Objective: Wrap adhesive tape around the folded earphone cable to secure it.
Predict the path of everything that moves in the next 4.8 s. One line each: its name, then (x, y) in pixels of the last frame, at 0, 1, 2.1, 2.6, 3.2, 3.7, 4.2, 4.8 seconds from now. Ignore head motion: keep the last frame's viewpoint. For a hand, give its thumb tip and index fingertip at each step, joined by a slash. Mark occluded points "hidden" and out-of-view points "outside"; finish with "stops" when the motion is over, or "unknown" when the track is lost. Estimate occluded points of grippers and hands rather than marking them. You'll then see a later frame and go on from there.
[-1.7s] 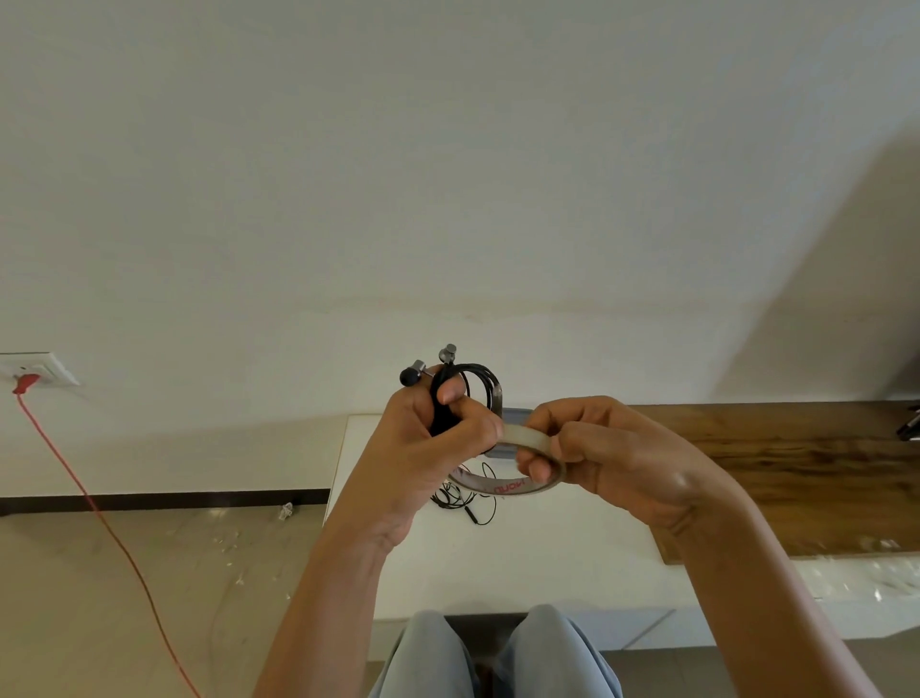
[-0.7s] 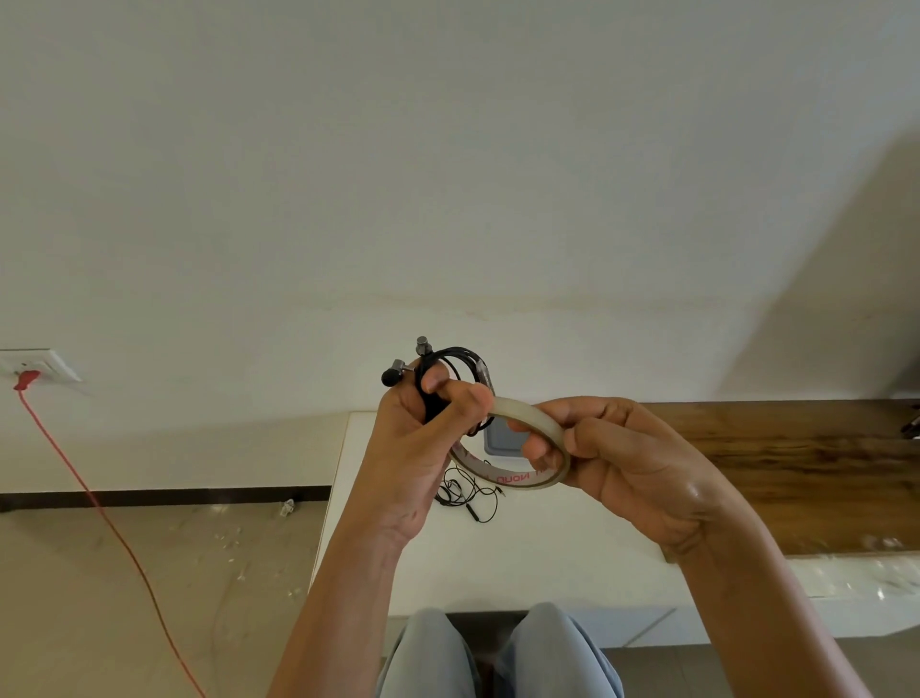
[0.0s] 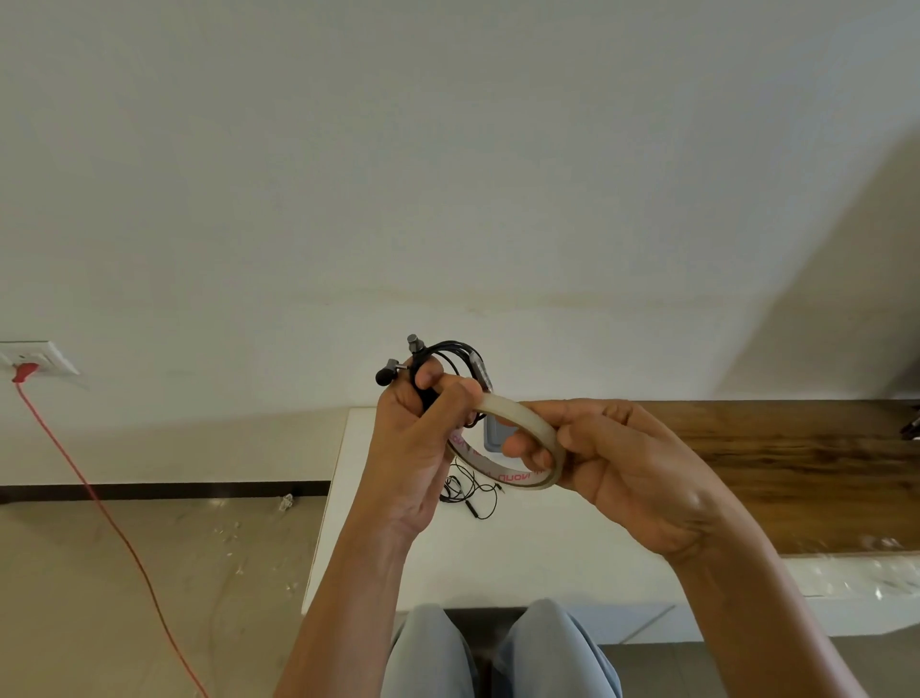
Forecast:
coiled black earphones: (440, 371) (436, 367) (438, 364) (438, 366) (437, 361) (403, 351) (397, 359) (389, 382)
roll of clear adhesive tape: (505, 440) (498, 436) (505, 433) (503, 435) (504, 428) (488, 397) (483, 396) (480, 407)
left hand: (476, 392)/(434, 391) (462, 383)/(422, 388) (473, 379)/(429, 382) (460, 380)/(428, 386) (473, 377)/(426, 378) (447, 367)/(397, 375) (466, 389)/(406, 389) (437, 402)/(392, 409)
right hand: (547, 443)/(503, 425) (541, 435)/(487, 425) (533, 427)/(497, 423) (529, 430)/(492, 426) (546, 439)/(492, 422) (560, 383)/(549, 382) (547, 381)/(544, 387) (549, 382)/(539, 393)

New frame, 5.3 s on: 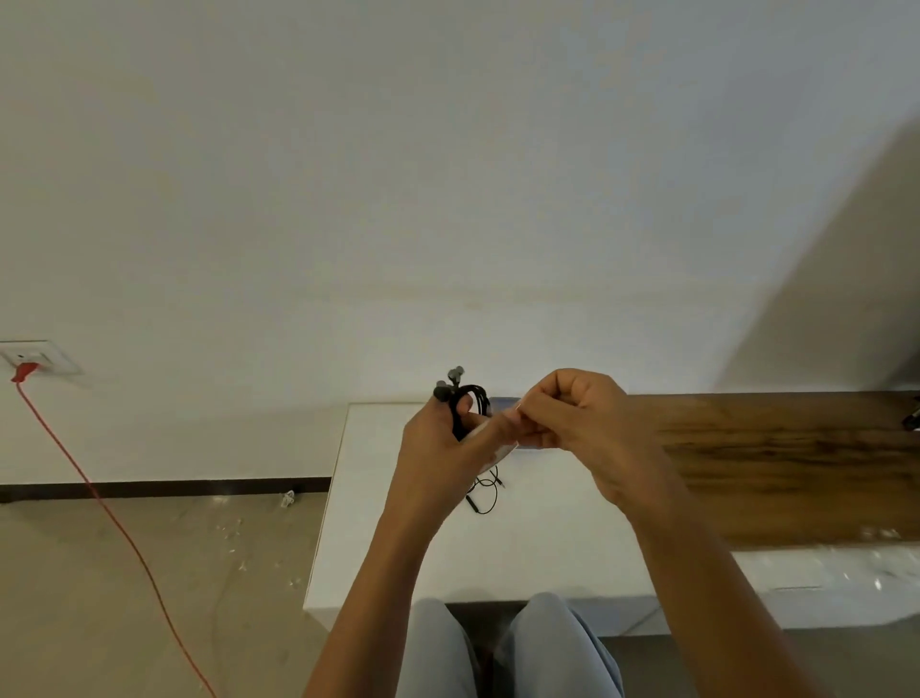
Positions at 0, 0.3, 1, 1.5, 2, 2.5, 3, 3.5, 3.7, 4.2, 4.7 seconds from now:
coiled black earphones: (466, 403) (441, 407) (443, 427) (448, 426) (451, 444) (466, 375) (477, 367) (463, 362) (453, 387) (453, 437) (456, 443)
roll of clear adhesive tape: (496, 439) (492, 425) (472, 450) (487, 447) (490, 461) (506, 488) (507, 470) (491, 466) (492, 486) (496, 507) (496, 524)
left hand: (514, 408)/(472, 426) (487, 423)/(443, 427) (482, 434)/(449, 450) (482, 438)/(445, 451) (490, 449)/(460, 468) (515, 406)/(520, 392) (515, 401)/(480, 388) (499, 383)/(462, 376) (485, 406)/(453, 402) (479, 450)/(458, 448) (479, 456)/(461, 452)
right hand: (519, 406)/(520, 413) (554, 379)/(546, 393) (526, 356)/(520, 371) (556, 341)/(544, 358) (521, 359)/(519, 375) (509, 392)/(513, 405) (520, 388)/(519, 395) (478, 489)/(474, 426) (466, 513)/(463, 464) (468, 519)/(485, 506) (469, 511)/(484, 510)

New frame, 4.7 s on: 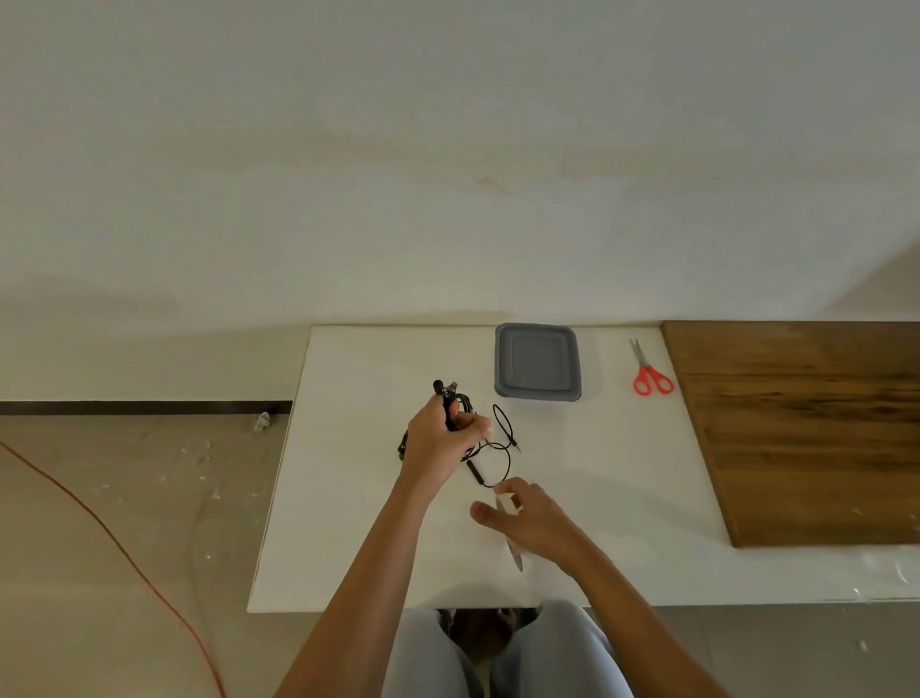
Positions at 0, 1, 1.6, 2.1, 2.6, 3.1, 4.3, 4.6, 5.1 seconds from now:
coiled black earphones: (454, 406) (476, 395) (476, 396) (474, 393) (466, 394) (469, 393) (467, 387) (463, 385) (456, 388)
roll of clear adhesive tape: (510, 533) (507, 511) stops
red-handled scissors: (648, 371) (645, 368) (639, 487) (586, 502) (564, 467) (537, 482) (530, 476) (531, 475) (545, 489)
left hand: (488, 425)/(461, 420) (505, 419)/(476, 412) (505, 422)/(476, 412) (503, 419)/(474, 411) (493, 419)/(463, 410) (497, 416)/(467, 410) (496, 412)/(466, 403) (494, 411)/(463, 401) (489, 409)/(456, 402)
right hand: (471, 500)/(492, 485) (623, 398)/(634, 381) (641, 501)/(655, 504) (586, 512)/(589, 500) (555, 495)/(563, 468) (547, 507)/(518, 470) (543, 479)/(513, 464) (544, 479)/(515, 466) (553, 513)/(531, 472)

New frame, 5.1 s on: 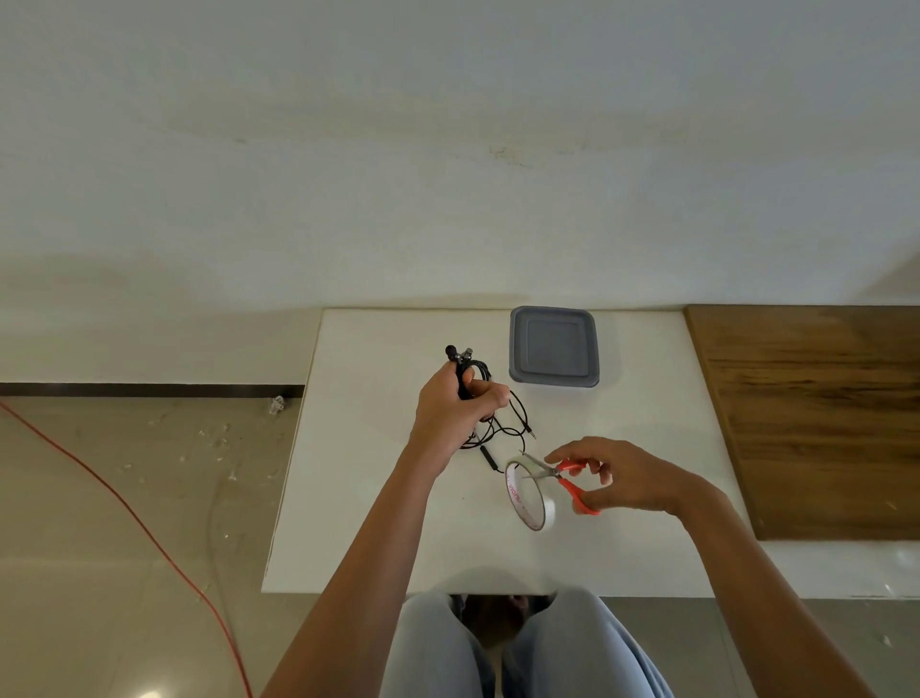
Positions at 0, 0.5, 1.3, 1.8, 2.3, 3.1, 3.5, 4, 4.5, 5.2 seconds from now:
coiled black earphones: (470, 373) (470, 384) (492, 420) (472, 419) (459, 387) (459, 384) (459, 382) (457, 381) (462, 387) (471, 388)
red-handled scissors: (561, 476) (559, 471) (568, 459) (610, 432) (615, 434) (589, 446) (587, 446) (609, 453) stops
strip of clear tape: (505, 414) (504, 423) (513, 465) (494, 457) (492, 417) (493, 409) (496, 407) stops
left hand: (503, 394)/(470, 387) (502, 406)/(474, 400) (504, 454)/(491, 443) (495, 442)/(468, 434) (493, 404)/(457, 394) (496, 397)/(457, 388) (496, 397)/(459, 387) (493, 385)/(454, 384) (497, 388)/(456, 390) (490, 400)/(464, 391)
right hand: (569, 502)/(546, 459) (558, 502)/(544, 452) (558, 496)/(560, 448) (596, 461)/(632, 424) (628, 447)/(630, 446) (601, 450)/(606, 456) (594, 442)/(591, 443) (491, 413)/(487, 393) (506, 412)/(503, 414) (511, 412)/(503, 405)

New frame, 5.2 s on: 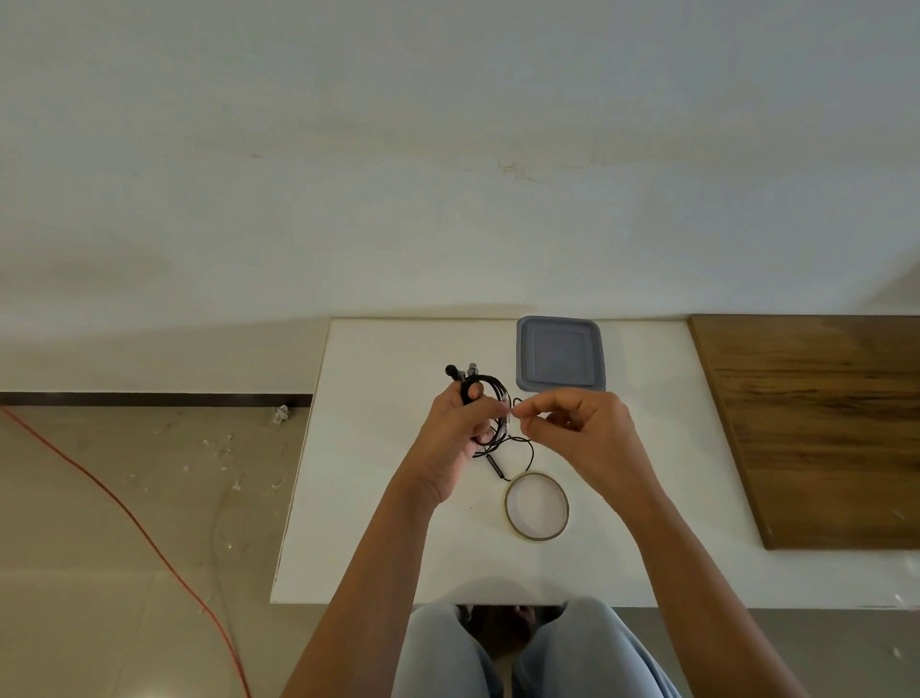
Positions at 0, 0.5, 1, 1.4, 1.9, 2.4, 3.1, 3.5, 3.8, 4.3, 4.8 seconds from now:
coiled black earphones: (483, 397) (492, 402) (500, 399) (502, 402) (511, 414) (517, 412) (513, 410) (504, 406) (507, 411) stops
left hand: (502, 409)/(476, 400) (484, 391)/(511, 382) (502, 391)/(529, 385) (506, 403)/(530, 397) (528, 413)/(539, 406) (509, 381)/(512, 404) (504, 388)/(507, 400) (486, 386)/(493, 392) (492, 391)/(497, 395) (492, 390)/(495, 390) (505, 397)/(504, 395)
right hand: (523, 421)/(516, 414) (527, 404)/(516, 394) (512, 407)/(499, 397) (513, 388)/(506, 427) (511, 401)/(499, 421) (524, 394)/(504, 404) (519, 397)/(505, 404) (525, 410)/(519, 401) (517, 419)/(510, 407) (516, 427)/(511, 405) (522, 441)/(505, 404)

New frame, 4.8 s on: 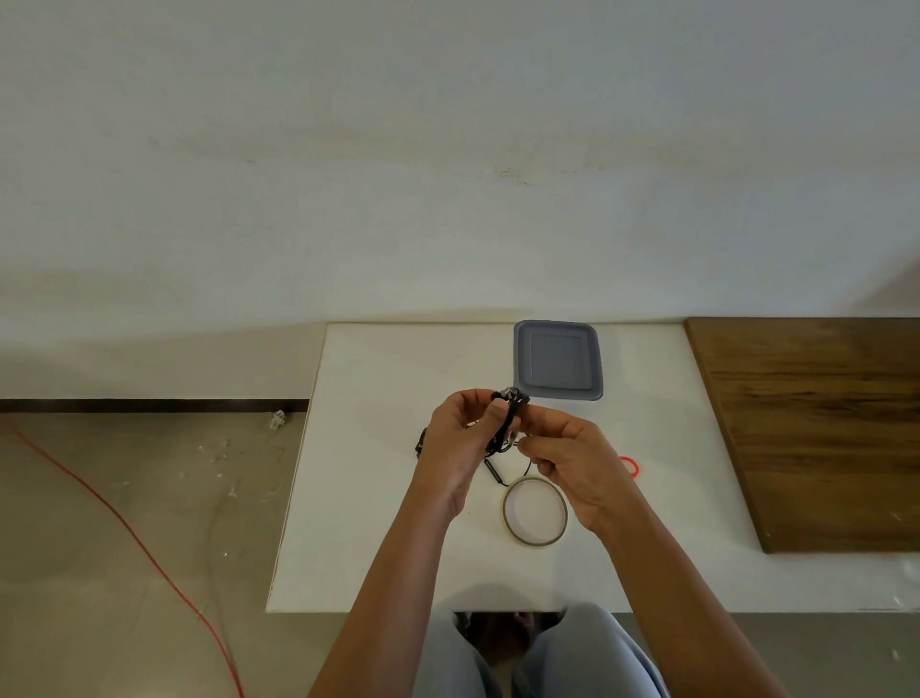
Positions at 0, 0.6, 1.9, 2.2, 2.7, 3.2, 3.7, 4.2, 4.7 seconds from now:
coiled black earphones: (506, 419) (512, 425) (512, 430) (513, 433) (520, 437) (529, 438) (534, 454) stops
left hand: (503, 402)/(502, 400) (515, 404)/(493, 396) (497, 404)/(490, 396) (503, 407)/(496, 398) (522, 412)/(511, 406) (529, 437)/(521, 425) (528, 436)/(515, 419) (527, 438)/(512, 420) (513, 425)/(530, 409)
right hand: (520, 447)/(503, 410) (519, 432)/(517, 418) (521, 437)/(529, 432) (526, 423)/(532, 425) (537, 402)/(533, 407) (545, 405)/(541, 403) (536, 415)/(526, 394) (531, 411)/(534, 424) (521, 427)/(525, 440)

